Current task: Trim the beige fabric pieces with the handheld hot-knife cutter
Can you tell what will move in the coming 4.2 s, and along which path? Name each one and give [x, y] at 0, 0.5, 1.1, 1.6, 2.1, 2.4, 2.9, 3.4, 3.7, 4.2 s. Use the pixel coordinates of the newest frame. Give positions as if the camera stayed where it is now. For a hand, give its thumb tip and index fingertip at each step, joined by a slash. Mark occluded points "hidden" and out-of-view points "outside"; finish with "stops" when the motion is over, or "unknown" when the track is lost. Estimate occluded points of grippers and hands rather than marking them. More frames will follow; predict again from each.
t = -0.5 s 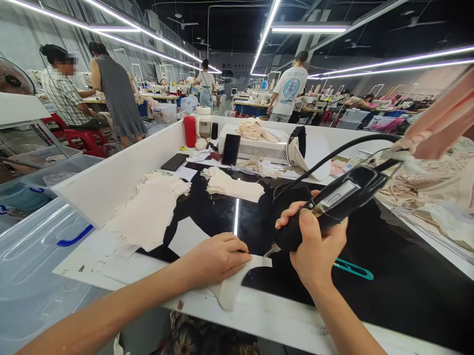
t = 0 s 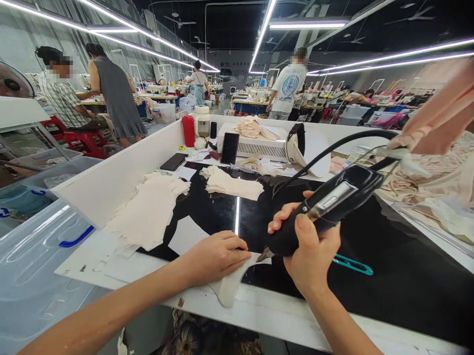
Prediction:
black handheld hot-knife cutter: [326, 206] [337, 208] [332, 208] [337, 216] [342, 223] [348, 225] [353, 230] [340, 213] [322, 206] [308, 202]
beige fabric piece: [226, 268] [226, 269] [225, 268] [214, 245] [219, 254] stops
left hand: [246, 262]/[252, 257] [246, 261]/[251, 257] [246, 262]/[251, 257] [245, 267]/[247, 266] [234, 263]/[239, 264] [227, 262]/[238, 268] [256, 314]/[249, 268] [258, 321]/[255, 267] [259, 323]/[256, 269] [255, 325]/[256, 271]
right hand: [292, 210]/[303, 205] [302, 208]/[316, 198] [300, 208]/[312, 199] unknown

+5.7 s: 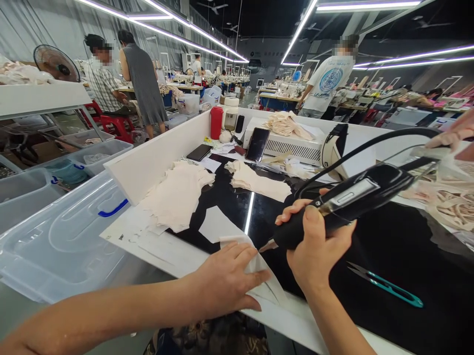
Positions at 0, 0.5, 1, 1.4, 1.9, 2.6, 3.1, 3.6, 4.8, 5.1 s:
black handheld hot-knife cutter: [342, 202] [360, 209] [378, 216] [400, 221] [384, 225] [386, 224] [389, 224] [389, 224] [371, 208] [361, 204]
beige fabric piece: [237, 247] [240, 244] [249, 244] [246, 245] [242, 245] [241, 241] stops
left hand: [261, 317]/[269, 274] [239, 254]/[242, 258] [252, 266]/[241, 259] [244, 262]/[238, 259] [263, 278]/[265, 286] [263, 269]/[262, 269] [264, 270]/[266, 271] [263, 270]/[269, 265] [262, 272]/[270, 266] [262, 274]/[271, 266]

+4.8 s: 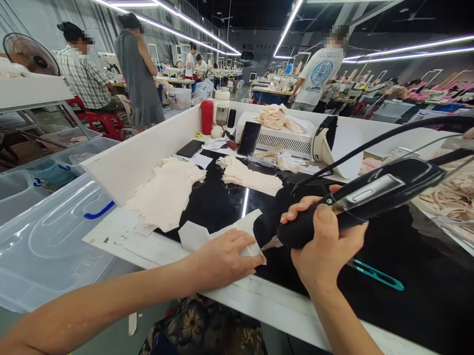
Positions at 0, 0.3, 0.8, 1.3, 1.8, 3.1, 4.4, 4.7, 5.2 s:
black handheld hot-knife cutter: [357, 199] [347, 195] [366, 215] [368, 215] [361, 207] [359, 209] [347, 200] [346, 195] [336, 189]
beige fabric piece: [231, 235] [232, 234] [236, 252] [240, 248] [243, 252] [234, 268] [234, 274] stops
left hand: [254, 267]/[262, 260] [254, 268]/[263, 260] [262, 291]/[262, 272] [256, 279]/[258, 267] [250, 274]/[258, 266] [245, 244]/[254, 250] [241, 279]/[257, 262] stops
right hand: [313, 198]/[333, 192] [306, 195]/[326, 189] [313, 213]/[336, 204] [314, 214]/[336, 204] [310, 205]/[334, 196] [308, 211]/[329, 201] [301, 203]/[328, 198] [301, 198]/[325, 193] [297, 190]/[321, 186]

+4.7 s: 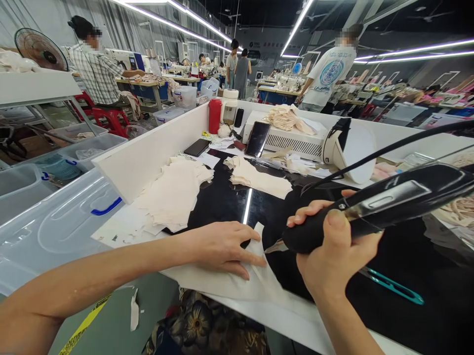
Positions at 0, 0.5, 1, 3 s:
black handheld hot-knife cutter: [378, 204] [366, 197] [341, 195] outside
beige fabric piece: [241, 277] [240, 277] [236, 273] [269, 258]
left hand: [251, 280]/[265, 265] [250, 281]/[265, 265] [251, 283]/[265, 265] [267, 236]/[244, 219]
right hand: [320, 203]/[345, 199] [316, 195]/[340, 192] [306, 192]/[325, 189] [268, 235]/[250, 238]

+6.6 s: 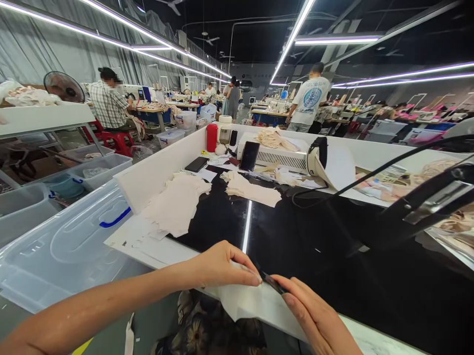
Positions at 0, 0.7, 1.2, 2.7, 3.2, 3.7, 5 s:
beige fabric piece: [244, 299] [243, 300] [243, 301] [243, 303] [256, 292] [239, 251] [248, 191]
teal thread snips: [273, 283] [262, 279] [262, 281] hidden [347, 268] [347, 268] hidden
left hand: [262, 286]/[260, 287] [261, 286]/[259, 287] [258, 285]/[257, 288] [280, 312]/[270, 296] [278, 283]/[267, 279] [235, 219]/[223, 223] [235, 182]/[231, 191]
right hand: [285, 293]/[269, 277] [271, 290]/[258, 276] [270, 290]/[256, 278] unknown

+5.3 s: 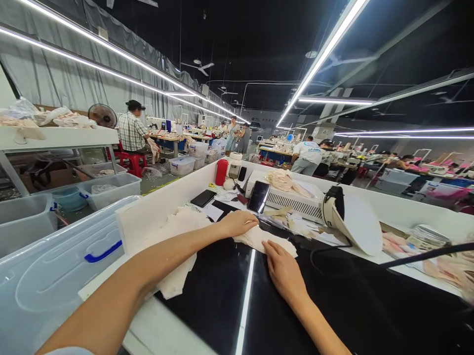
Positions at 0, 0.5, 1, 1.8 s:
left hand: [256, 223]/[257, 226] [253, 234]/[253, 224] [217, 213]/[217, 213] [190, 227]/[186, 224]

